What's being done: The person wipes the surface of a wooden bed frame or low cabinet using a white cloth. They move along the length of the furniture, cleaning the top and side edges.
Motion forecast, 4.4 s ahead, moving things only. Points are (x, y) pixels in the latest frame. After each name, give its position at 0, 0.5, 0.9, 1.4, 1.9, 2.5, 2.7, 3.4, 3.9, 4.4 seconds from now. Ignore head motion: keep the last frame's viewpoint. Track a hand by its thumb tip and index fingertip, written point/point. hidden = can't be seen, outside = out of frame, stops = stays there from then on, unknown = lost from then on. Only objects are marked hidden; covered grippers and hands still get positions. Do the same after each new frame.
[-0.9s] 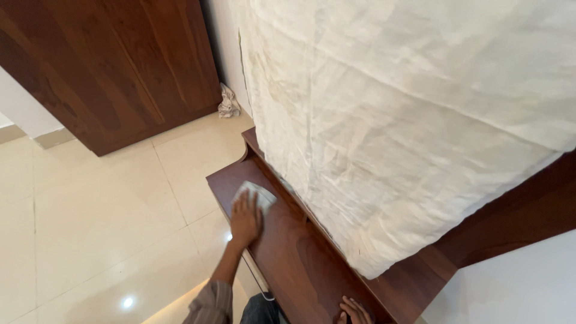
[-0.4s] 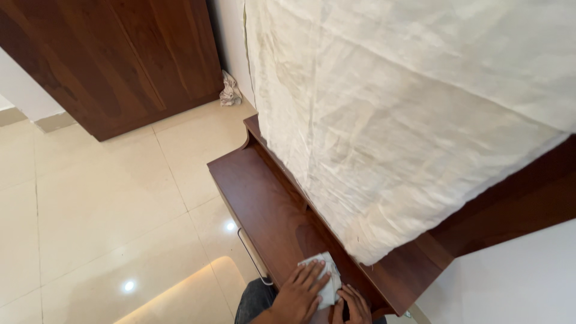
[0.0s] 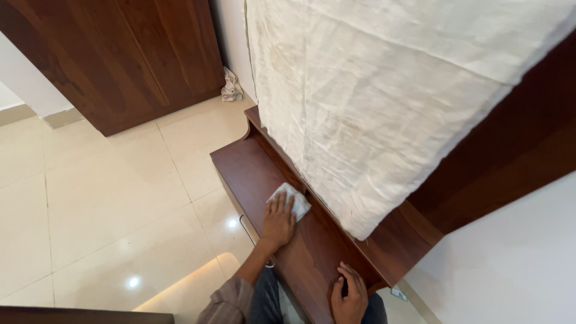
folded white wiping cloth: (290, 202) (319, 255) (329, 238) (316, 275) (331, 256) (292, 212) (289, 192) (245, 152) (226, 161) (262, 189)
left hand: (295, 215)/(291, 196) (319, 274)/(322, 250) (330, 253)/(334, 232) (307, 302)/(312, 272) (316, 281)/(320, 259) (267, 211)/(265, 195) (258, 198)/(255, 182) (251, 182)/(250, 177) (243, 190)/(243, 187) (243, 209)/(241, 203)
right hand: (342, 278)/(341, 268) (344, 277)/(348, 266) (345, 276)/(345, 264) (305, 294)/(308, 270) (324, 266)/(327, 248) (284, 224)/(287, 207) (280, 204)/(283, 187) (243, 162)/(238, 149) (226, 172)/(216, 164) (263, 200)/(255, 189)

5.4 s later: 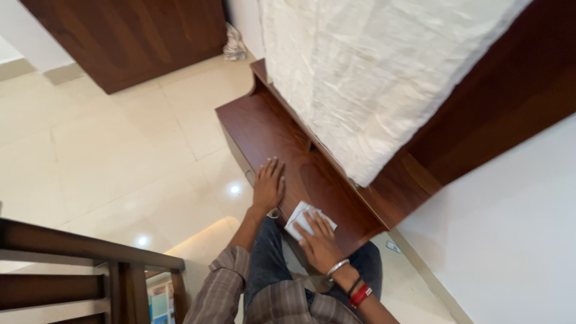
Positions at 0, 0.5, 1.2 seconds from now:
folded white wiping cloth: (310, 221) (341, 235) (323, 201)
left hand: (282, 178)/(281, 162) (309, 212)/(305, 192) (306, 215)/(300, 194)
right hand: (303, 238)/(297, 219) (326, 250)/(327, 229) (315, 212)/(316, 196)

